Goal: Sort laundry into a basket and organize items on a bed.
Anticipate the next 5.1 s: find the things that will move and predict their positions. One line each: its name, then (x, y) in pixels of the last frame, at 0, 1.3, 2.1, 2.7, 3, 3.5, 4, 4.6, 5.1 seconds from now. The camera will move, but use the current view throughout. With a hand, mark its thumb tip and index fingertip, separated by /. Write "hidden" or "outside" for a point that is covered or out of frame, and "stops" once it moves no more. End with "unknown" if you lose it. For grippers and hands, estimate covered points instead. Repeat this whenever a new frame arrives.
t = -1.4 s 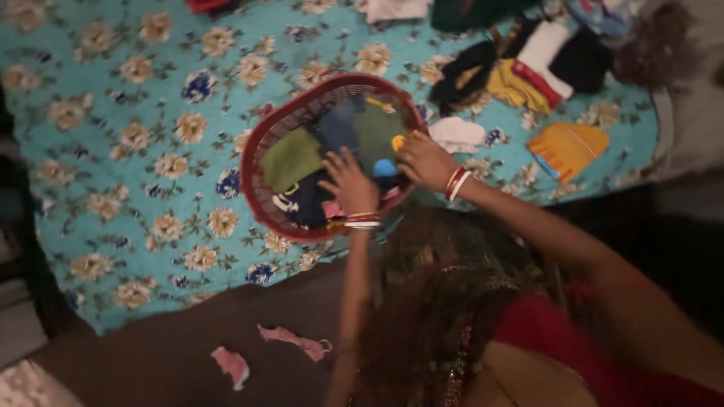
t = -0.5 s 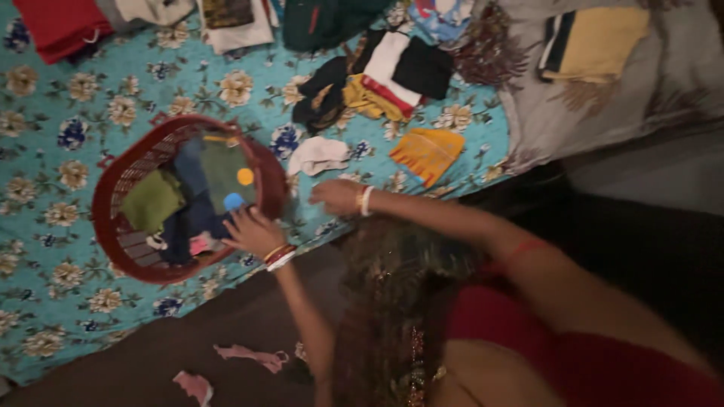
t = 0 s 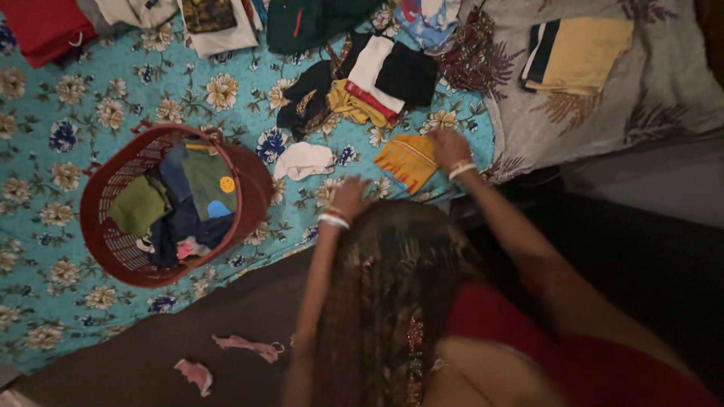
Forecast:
maroon patterned cloth: (472, 54) (334, 102) (323, 150) (275, 171) (288, 171) (286, 154) (293, 203) (205, 227) (217, 224)
left hand: (373, 197)/(364, 179) (312, 190)/(271, 157) (248, 240)/(259, 215) (229, 218)/(210, 188) (162, 198)/(175, 159) (247, 207)/(207, 188) (254, 252)/(244, 242) (167, 272)/(168, 267) (216, 246)/(191, 234)
right hand: (433, 136)/(430, 134) (325, 156)/(305, 123) (265, 148)/(276, 141) (199, 230)/(199, 188) (243, 186)/(246, 180) (254, 188)/(240, 134) (282, 210)/(267, 202) (207, 233)/(203, 235) (196, 216)/(196, 210)

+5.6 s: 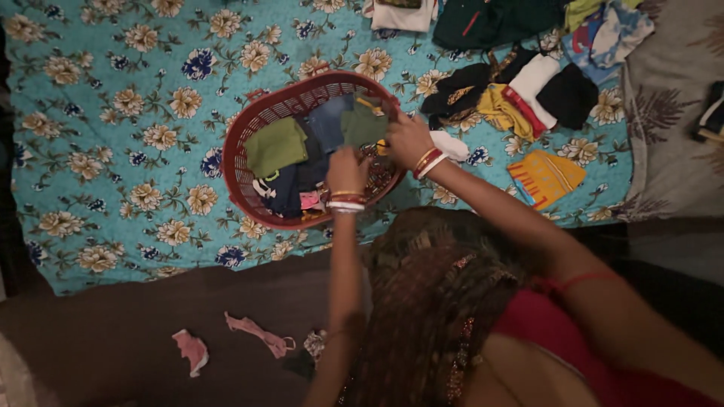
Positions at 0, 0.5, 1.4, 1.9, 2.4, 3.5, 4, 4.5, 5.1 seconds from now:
maroon patterned cloth: (373, 170) (365, 179) (370, 175) (368, 179) (373, 178) (351, 172) stops
dark green garment with red trim: (496, 21) (496, 21) (496, 21) (496, 21) (496, 21) (496, 21) (511, 12) (498, 75) (486, 97)
left hand: (371, 161)/(357, 158) (376, 167)/(362, 154) (377, 166)/(363, 159) (373, 166)/(363, 158) (375, 165)/(363, 158) (465, 120)/(463, 110) (490, 128)/(489, 120) (491, 101)/(426, 51) (425, 106)/(438, 97)
right hand: (386, 152)/(393, 144) (365, 153)/(380, 144) (392, 136)/(388, 131) (377, 162)/(374, 156) (380, 158)/(381, 155) (500, 46)/(499, 42) (503, 40)/(503, 42) (552, 59)/(555, 54) (578, 65)/(566, 33)

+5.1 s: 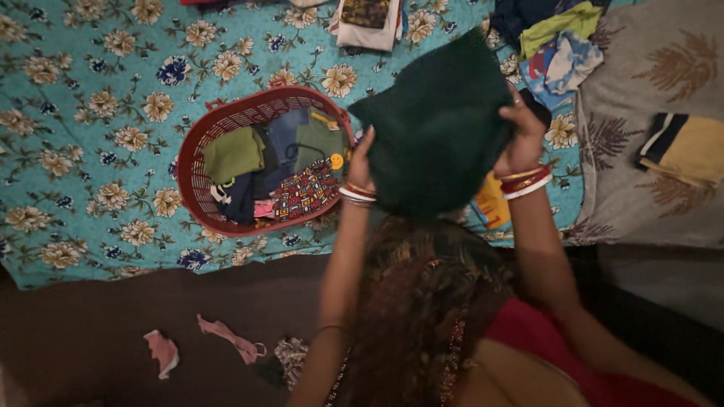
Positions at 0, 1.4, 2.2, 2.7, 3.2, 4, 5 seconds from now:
dark green garment with red trim: (436, 127) (414, 146) (428, 165) (384, 175) (293, 152) (243, 117) (248, 133)
left hand: (374, 133)/(388, 124) (388, 121)/(411, 110) (395, 195)/(403, 169) (378, 175)/(368, 144) (293, 177)/(273, 142) (264, 143)/(221, 126) (253, 157)/(223, 141)
right hand: (505, 109)/(496, 77) (410, 131)/(427, 97) (421, 82)/(421, 43) (448, 144)/(396, 141) (325, 146)/(308, 113) (248, 138)/(234, 109) (301, 174)/(293, 144)

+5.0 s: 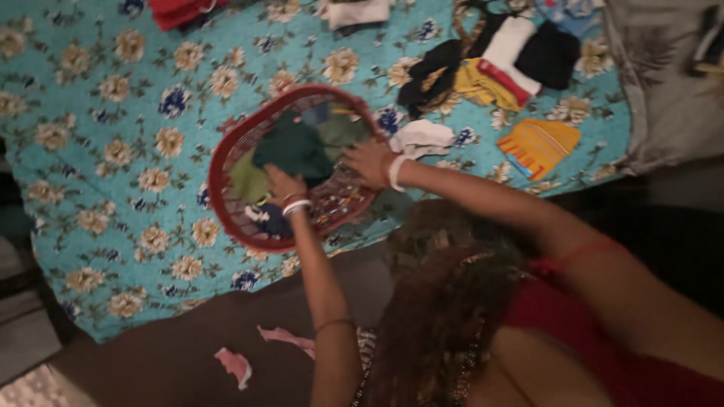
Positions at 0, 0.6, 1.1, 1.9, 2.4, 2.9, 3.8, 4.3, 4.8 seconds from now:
dark green garment with red trim: (292, 150) (307, 161) stops
folded navy blue garment: outside outside outside outside outside (455, 129) (383, 142) (340, 155) (336, 152)
left hand: (300, 173)/(268, 164) (430, 146)/(388, 139) (471, 140)/(448, 117) (466, 116)/(444, 91) (441, 102)/(428, 81) (372, 144)/(391, 106) (338, 142)/(346, 117) (363, 141)/(304, 111) (380, 183)/(336, 129)
right hand: (356, 181)/(341, 153) (540, 119)/(541, 103) (537, 79)/(547, 61) outside (495, 89)/(495, 48) (480, 140)/(456, 123) (397, 123)/(397, 91) (349, 133)/(336, 87) (383, 171)/(339, 121)

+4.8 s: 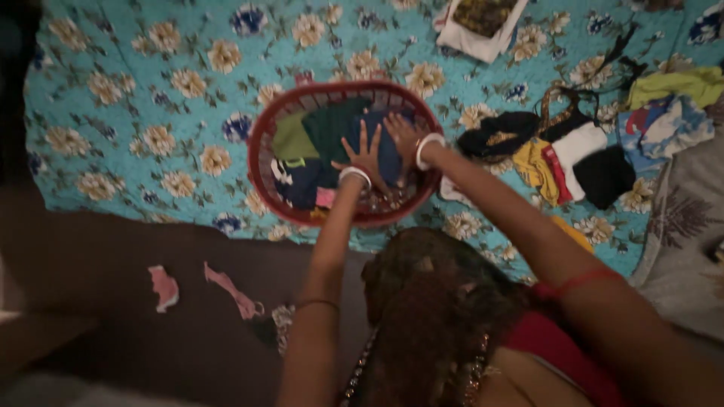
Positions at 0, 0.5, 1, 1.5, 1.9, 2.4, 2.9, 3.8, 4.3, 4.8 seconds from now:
folded navy blue garment: (385, 141) (378, 144) (380, 142) (427, 162) stops
small white garment: (452, 189) (452, 189) (452, 189) (452, 189) (485, 196) (584, 218) (635, 203) (571, 200) (590, 246) (644, 207)
left hand: (393, 192)/(379, 125) (389, 192)/(375, 128) (379, 188)/(367, 144) (456, 215)/(462, 197) (467, 212)/(468, 196) (534, 233)/(540, 194) (507, 184)/(514, 170) (525, 222)/(559, 191) (499, 179)/(530, 140) (543, 252)/(562, 212)
right hand: (400, 183)/(384, 119) (396, 176)/(379, 122) (394, 181)/(390, 156) (506, 227)/(491, 221) (486, 199)/(487, 192) (602, 197)/(588, 189) (717, 170)/(716, 165) (544, 231)/(546, 220) (561, 225)/(563, 192) (664, 180)/(696, 149)

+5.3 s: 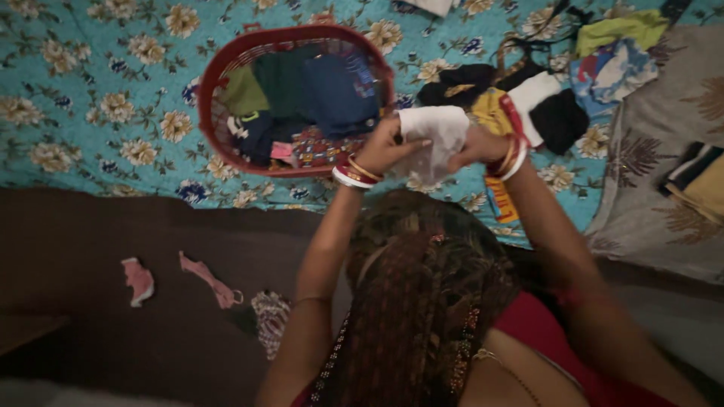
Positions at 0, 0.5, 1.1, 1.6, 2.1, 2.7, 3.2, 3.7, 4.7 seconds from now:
small white garment: (432, 138) (316, 87) (312, 154) (317, 144) stops
yellow garment with printed band: (501, 198) (501, 198) (501, 198) (501, 198) (514, 179) (519, 142) (422, 115) (272, 50) (285, 107)
left hand: (428, 149)/(434, 136) (240, 106)/(221, 91) (331, 166)/(323, 166) (384, 144)/(383, 129) (471, 192)/(471, 180) (491, 154)/(494, 93) (395, 117)/(396, 101) (251, 82)/(258, 70) (320, 150)/(295, 107)
right hand: (449, 169)/(417, 132) (331, 126)/(325, 93) (335, 165)/(345, 168) (381, 156)/(375, 145) (479, 189)/(501, 176) (526, 146)/(514, 135) (452, 104)/(437, 89) (319, 78)/(296, 71) (304, 142)/(293, 103)

